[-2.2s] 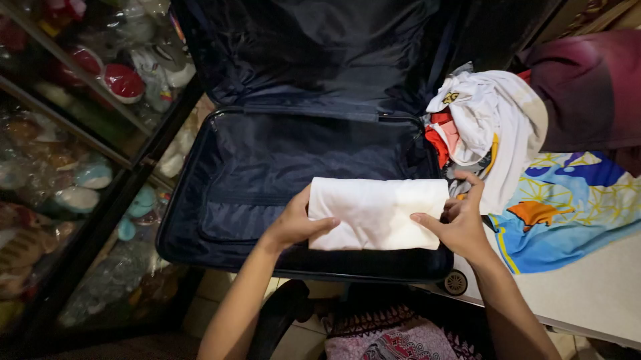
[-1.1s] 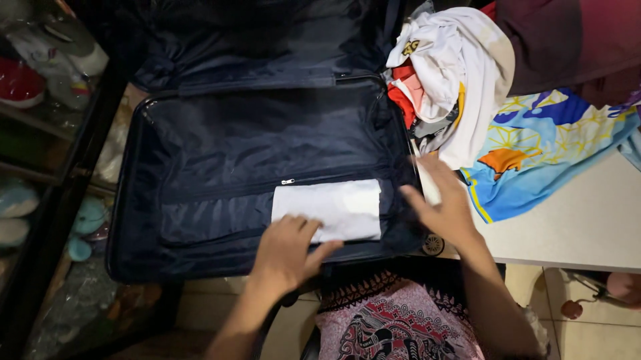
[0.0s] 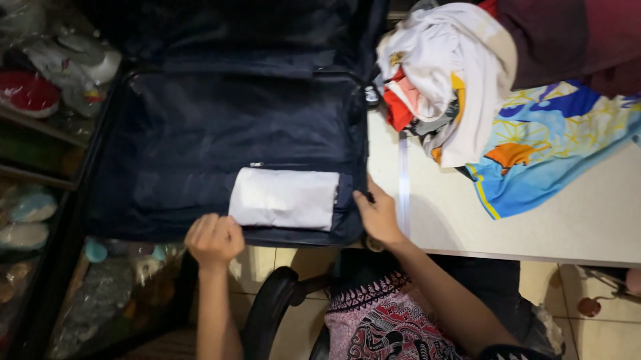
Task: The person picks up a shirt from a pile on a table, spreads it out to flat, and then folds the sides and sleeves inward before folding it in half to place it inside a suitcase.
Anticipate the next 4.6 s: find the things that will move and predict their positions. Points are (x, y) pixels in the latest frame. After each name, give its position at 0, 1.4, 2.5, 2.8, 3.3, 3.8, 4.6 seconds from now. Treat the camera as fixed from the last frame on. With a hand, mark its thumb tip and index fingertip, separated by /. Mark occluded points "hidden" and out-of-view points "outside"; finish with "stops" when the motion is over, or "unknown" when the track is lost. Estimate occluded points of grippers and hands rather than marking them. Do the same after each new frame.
open navy suitcase: (235, 110) (277, 59) stops
white T-shirt with red sleeve and yellow stripe: (448, 78) (448, 78) (462, 137) (493, 138) (445, 132) (426, 148) (439, 160)
left hand: (224, 216)/(223, 232) (423, 168)/(416, 162) (446, 152)/(472, 116) (427, 162)/(439, 142) (424, 157)/(433, 149) (432, 183)/(465, 144) (417, 154)/(440, 141)
right hand: (357, 193)/(360, 169) (475, 174)/(497, 160) (548, 202)/(541, 196) (579, 209)/(576, 200) (490, 191)/(522, 172) (489, 195)/(493, 186) (460, 182)/(480, 156)

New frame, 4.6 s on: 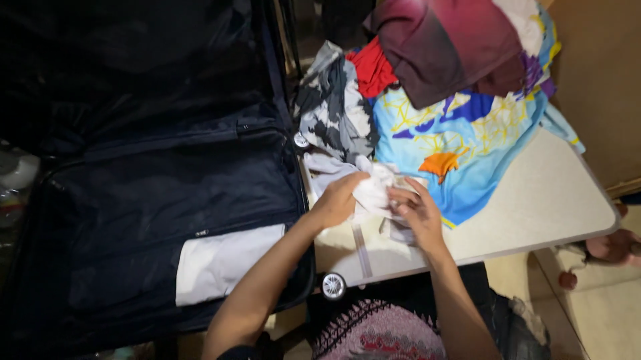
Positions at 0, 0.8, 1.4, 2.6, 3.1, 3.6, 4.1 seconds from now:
white T-shirt with red sleeve and yellow stripe: (373, 192) (415, 195) (390, 168) (437, 182) (434, 180) (446, 175) (451, 173)
left hand: (353, 190)/(368, 174) (367, 200)/(370, 190) (326, 152)/(333, 151) (356, 170)/(365, 158) (339, 154)/(350, 149) (350, 186)/(372, 145) (362, 196)/(390, 183)
right hand: (398, 206)/(407, 176) (448, 195)/(463, 179) (434, 193)/(436, 177) (417, 225)/(425, 193) (490, 185)/(488, 169) (424, 215)/(430, 196) (412, 220)/(411, 212)

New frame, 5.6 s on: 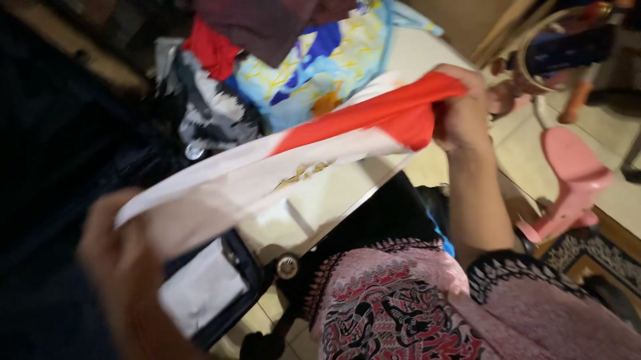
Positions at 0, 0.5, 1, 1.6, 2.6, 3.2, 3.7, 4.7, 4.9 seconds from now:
white T-shirt with red sleeve and yellow stripe: (306, 160) (279, 204) (319, 176) (327, 111) (329, 115) (323, 144) (328, 147) (329, 156) (332, 156)
left hand: (133, 210)/(144, 207) (90, 200)/(92, 198) (187, 136)/(203, 136) (259, 102)/(243, 63) (294, 193)/(290, 189) (258, 175)/(260, 164) (270, 167)/(235, 140) (267, 165)/(242, 132) (265, 174)/(246, 142)
right hand: (434, 81)/(425, 89) (436, 131)/(408, 97) (482, 107)/(469, 78) (459, 82)/(481, 40) (358, 167)/(353, 147) (330, 197)/(326, 181) (396, 115)/(392, 112) (324, 150)/(331, 126) (311, 158)/(301, 132)

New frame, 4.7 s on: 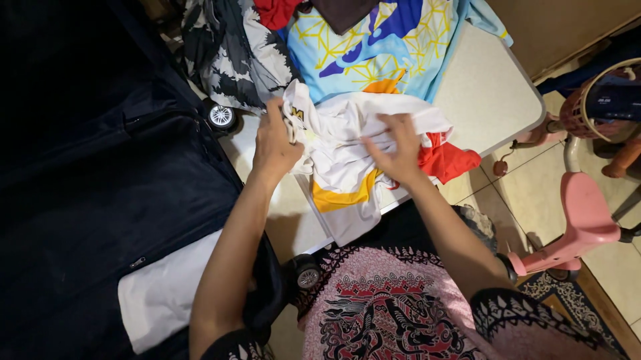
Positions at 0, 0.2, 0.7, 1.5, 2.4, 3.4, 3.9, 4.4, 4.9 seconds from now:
open navy suitcase: (70, 195) (70, 195) (70, 195) (70, 195) (70, 195) (36, 262) (58, 248) (67, 239) (70, 226)
white T-shirt with red sleeve and yellow stripe: (361, 145) (363, 146) (385, 139) (343, 132) (346, 153) (351, 158) stops
left hand: (299, 141)/(282, 101) (293, 150)/(281, 112) (252, 129)/(263, 125) (218, 110)/(208, 93) (234, 154)/(199, 125) (158, 351)/(143, 354) (159, 346)/(142, 346) (152, 351)/(140, 349) (154, 347)/(138, 351)
right hand: (364, 139)/(378, 115) (344, 144)/(343, 115) (488, 61)/(491, 42) (502, 3)/outside (405, 121)/(423, 98) (287, 277)/(289, 262) (290, 269)/(276, 258) (281, 271)/(274, 264) (285, 274)/(261, 260)

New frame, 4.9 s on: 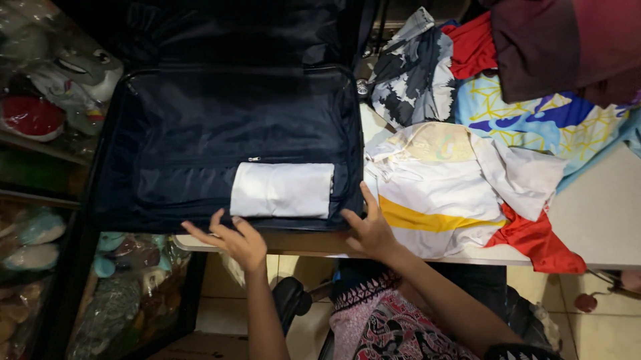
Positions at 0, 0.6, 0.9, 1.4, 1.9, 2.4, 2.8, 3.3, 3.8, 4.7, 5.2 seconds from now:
open navy suitcase: (235, 105) (344, 74) stops
white T-shirt with red sleeve and yellow stripe: (453, 192) (453, 192) (453, 192) (454, 191) (454, 188) (473, 189) (471, 175) (474, 158) (462, 170) (469, 170) (475, 164)
left hand: (235, 218)/(223, 213) (318, 229)/(309, 224) (426, 225)/(431, 212) (414, 151)/(419, 122) (424, 114)/(417, 106) (414, 127)/(420, 115) (390, 106)/(400, 99) (403, 103)/(401, 80) (423, 219)/(418, 204) (401, 225)/(403, 204) (395, 225)/(404, 197)
right hand: (349, 236)/(343, 211) (376, 241)/(389, 212) (514, 236)/(538, 222) (528, 224)/(581, 191) (553, 229)/(573, 202) outside outside outside (552, 261)/(573, 260) (637, 268)/outside (579, 263)/(595, 268)

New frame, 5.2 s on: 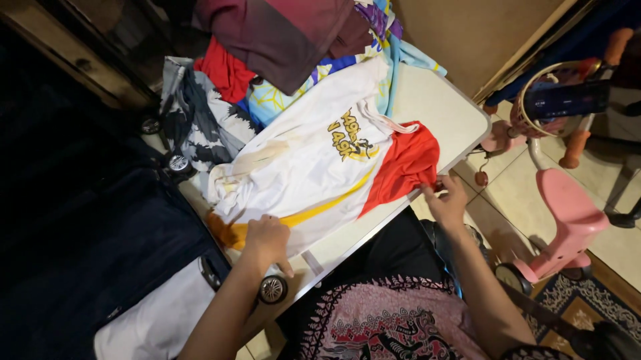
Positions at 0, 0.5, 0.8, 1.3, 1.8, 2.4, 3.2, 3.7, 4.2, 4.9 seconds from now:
white T-shirt with red sleeve and yellow stripe: (316, 165) (321, 169) (325, 158) (331, 150) (323, 165) (329, 163) (329, 196) (330, 200) (315, 199) (307, 197)
left hand: (287, 277)/(277, 245) (278, 239)/(282, 234) (260, 200)/(269, 183) (234, 184)/(242, 177) (247, 215)/(246, 198) (229, 213)/(230, 196) (255, 233)/(247, 220) (248, 226)/(240, 215) (214, 193)/(213, 198) (187, 189)/(189, 194)
right hand: (423, 184)/(433, 179) (452, 163)/(450, 157) (461, 172)/(456, 154) (470, 174)/(469, 167) (499, 157)/(504, 145) (509, 148)/(514, 144) (405, 147)/(409, 130) (375, 136)/(381, 122) (376, 118)/(385, 78) (392, 103)/(393, 111)

